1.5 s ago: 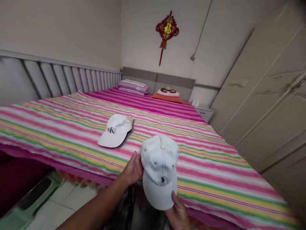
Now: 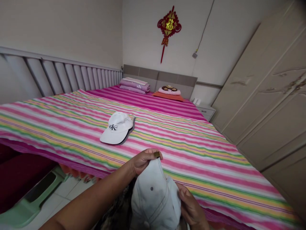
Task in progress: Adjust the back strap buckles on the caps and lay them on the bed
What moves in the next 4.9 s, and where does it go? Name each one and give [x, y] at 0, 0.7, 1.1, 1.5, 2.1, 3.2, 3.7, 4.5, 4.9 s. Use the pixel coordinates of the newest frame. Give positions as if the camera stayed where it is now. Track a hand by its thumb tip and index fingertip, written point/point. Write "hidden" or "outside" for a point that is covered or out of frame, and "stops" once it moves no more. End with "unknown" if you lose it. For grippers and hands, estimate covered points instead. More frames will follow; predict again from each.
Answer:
light gray baseball cap: [155, 197] [157, 198] [159, 204] [156, 209] [149, 211] [147, 207] [144, 218] [145, 214] [143, 215]
left hand: [157, 158]/[161, 159] [157, 162]/[163, 158] [163, 166]/[163, 163] [161, 175]/[160, 166] [156, 180]/[159, 170] [157, 164]/[155, 159] [159, 182]/[159, 172] [156, 169]/[157, 167] [153, 169]/[157, 164]
right hand: [179, 191]/[168, 181] [184, 182]/[175, 178] [187, 179]/[179, 171] [180, 183]/[176, 181] [169, 186]/[170, 187] [164, 164]/[164, 172] [162, 170]/[165, 181] [162, 169]/[164, 177] [161, 171]/[164, 178]

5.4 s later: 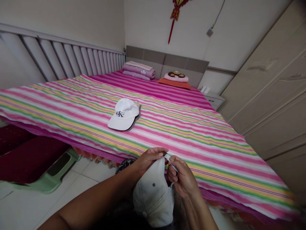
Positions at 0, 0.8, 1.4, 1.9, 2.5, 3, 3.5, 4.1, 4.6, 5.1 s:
light gray baseball cap: [154, 194] [153, 191] [154, 189] [155, 189] [156, 187] [161, 189] [155, 196] [157, 199] [155, 197] [155, 197]
left hand: [164, 155]/[167, 150] [165, 157]/[168, 151] [165, 157]/[168, 150] [168, 157]/[171, 150] [169, 158]/[172, 151] [169, 157]/[170, 153] [165, 159]/[166, 156] [167, 166]/[169, 160] [164, 160]/[165, 156] [166, 164]/[167, 158]
right hand: [170, 157]/[172, 163] [170, 157]/[171, 165] [169, 157]/[169, 165] [172, 157]/[173, 164] [166, 161]/[167, 163] [168, 161]/[170, 166] [170, 159]/[172, 166] [169, 164]/[173, 170] [167, 166]/[169, 163] [169, 163]/[170, 170]

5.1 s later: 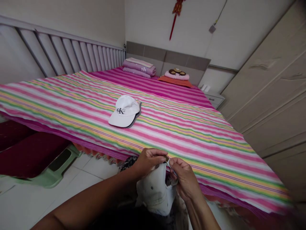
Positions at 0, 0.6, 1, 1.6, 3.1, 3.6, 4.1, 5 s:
light gray baseball cap: [155, 190] [156, 189] [156, 189] [156, 189] [161, 189] [164, 193] [167, 189] [168, 190]
left hand: [166, 159]/[167, 154] [165, 159]/[166, 155] [164, 161]/[165, 155] [163, 163]/[164, 156] [159, 150]/[159, 150] [171, 155]/[168, 163] [166, 152]/[165, 156] [169, 158]/[172, 158]
right hand: [169, 159]/[170, 165] [167, 159]/[169, 165] [168, 159]/[169, 165] [167, 161]/[169, 167] [166, 162]/[168, 165] [168, 159]/[170, 156] [178, 152]/[182, 164] [175, 151]/[173, 153]

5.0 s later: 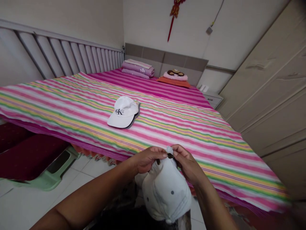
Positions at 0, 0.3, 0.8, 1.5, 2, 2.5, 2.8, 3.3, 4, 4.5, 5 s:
left hand: [167, 157]/[170, 158] [169, 158]/[168, 160] [171, 159]/[171, 161] [175, 161]/[172, 160] [169, 151]/[169, 157] [168, 147]/[172, 158] [169, 160]/[175, 160] [163, 158]/[169, 152] [171, 158]/[165, 157] [168, 157]/[163, 157] [168, 157]/[164, 154]
right hand: [173, 151]/[171, 152] [174, 151]/[173, 156] [173, 149]/[174, 155] [172, 150]/[174, 155] [172, 155]/[174, 155] [176, 154]/[178, 154] [176, 154]/[177, 153] [175, 148]/[175, 156] [169, 155]/[171, 154] [167, 154]/[168, 153] [168, 160]/[169, 159]

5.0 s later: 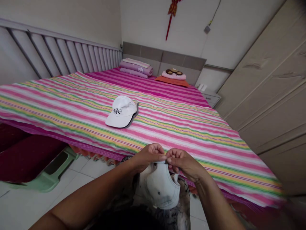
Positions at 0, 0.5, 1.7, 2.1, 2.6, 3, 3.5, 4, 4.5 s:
left hand: [166, 156]/[162, 153] [165, 154]/[160, 157] [166, 149]/[162, 152] [165, 149]/[160, 150] [160, 158]/[161, 153] [161, 163]/[160, 153] [163, 162]/[162, 157] [163, 159]/[162, 159] [163, 165]/[167, 162]
right hand: [167, 159]/[167, 158] [165, 158]/[166, 155] [166, 149]/[168, 153] [164, 149]/[167, 153] [172, 150]/[174, 156] [171, 151]/[174, 157] [171, 151]/[174, 157] [168, 155]/[175, 161] [171, 153]/[177, 158]

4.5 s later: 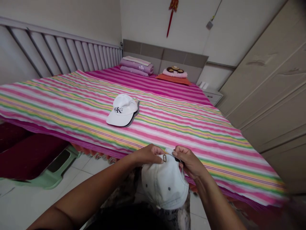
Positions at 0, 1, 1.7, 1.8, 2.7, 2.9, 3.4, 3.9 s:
light gray baseball cap: [164, 183] [165, 184] [166, 184] [167, 183] [164, 183] [164, 183] [163, 186] [161, 191]
left hand: [164, 163]/[168, 160] [166, 156]/[170, 156] [166, 160]/[168, 154] [166, 160]/[168, 155] [163, 161]/[168, 157] [164, 162]/[169, 159] [163, 160]/[164, 160] [165, 157]/[166, 163]
right hand: [172, 152]/[178, 156] [170, 157]/[178, 162] [169, 157]/[178, 162] [169, 157]/[178, 161] [169, 161]/[171, 164] [169, 162]/[172, 164] [170, 155]/[172, 163] [166, 155]/[171, 165]

